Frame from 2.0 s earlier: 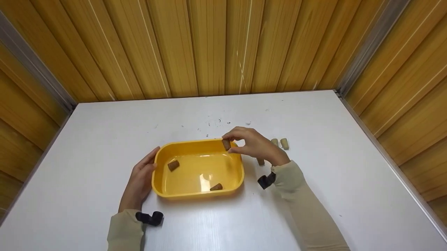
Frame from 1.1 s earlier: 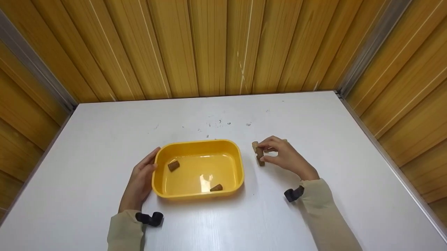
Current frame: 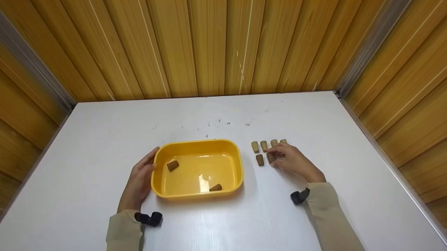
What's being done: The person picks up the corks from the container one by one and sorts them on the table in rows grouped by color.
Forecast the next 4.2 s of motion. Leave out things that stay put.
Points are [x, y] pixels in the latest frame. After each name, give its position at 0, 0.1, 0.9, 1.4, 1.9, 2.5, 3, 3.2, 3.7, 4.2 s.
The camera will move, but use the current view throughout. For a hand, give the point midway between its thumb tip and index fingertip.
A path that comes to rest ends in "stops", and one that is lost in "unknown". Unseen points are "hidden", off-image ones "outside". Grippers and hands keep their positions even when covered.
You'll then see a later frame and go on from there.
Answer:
right hand: [273, 161] [273, 161] [273, 161] [273, 161] [273, 161] [273, 160] [275, 156] [272, 154] [260, 151] [239, 146]

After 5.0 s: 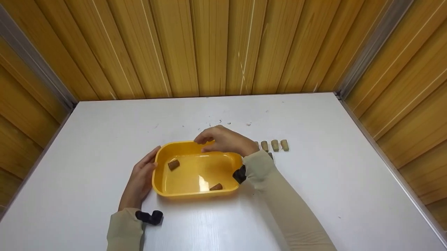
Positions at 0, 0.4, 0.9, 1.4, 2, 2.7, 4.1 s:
dark brown cork: [174, 165] [174, 165] [174, 165] [174, 165] [171, 169] [171, 172] [187, 153]
right hand: [202, 150] [194, 155] [184, 159] [177, 166] [176, 170] [174, 175] [190, 158]

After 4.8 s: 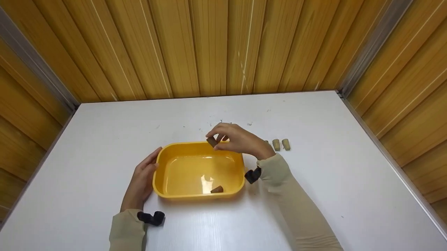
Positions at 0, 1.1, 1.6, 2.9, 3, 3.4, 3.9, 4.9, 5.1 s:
dark brown cork: [212, 142] [259, 146] [270, 151] [281, 155] stops
right hand: [213, 147] [261, 150] [272, 154] [283, 158] [283, 158] [283, 159] [283, 158] [283, 153] [281, 151]

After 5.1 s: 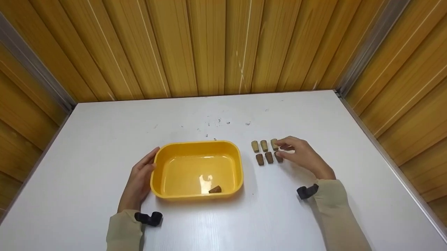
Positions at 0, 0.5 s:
right hand: [279, 151] [263, 151]

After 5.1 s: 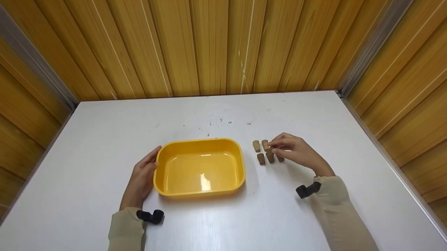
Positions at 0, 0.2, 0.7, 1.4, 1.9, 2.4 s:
dark brown cork: [270, 151] [278, 151] [289, 150] [290, 154] stops
right hand: [274, 151] [282, 151] [295, 153] [296, 159] stops

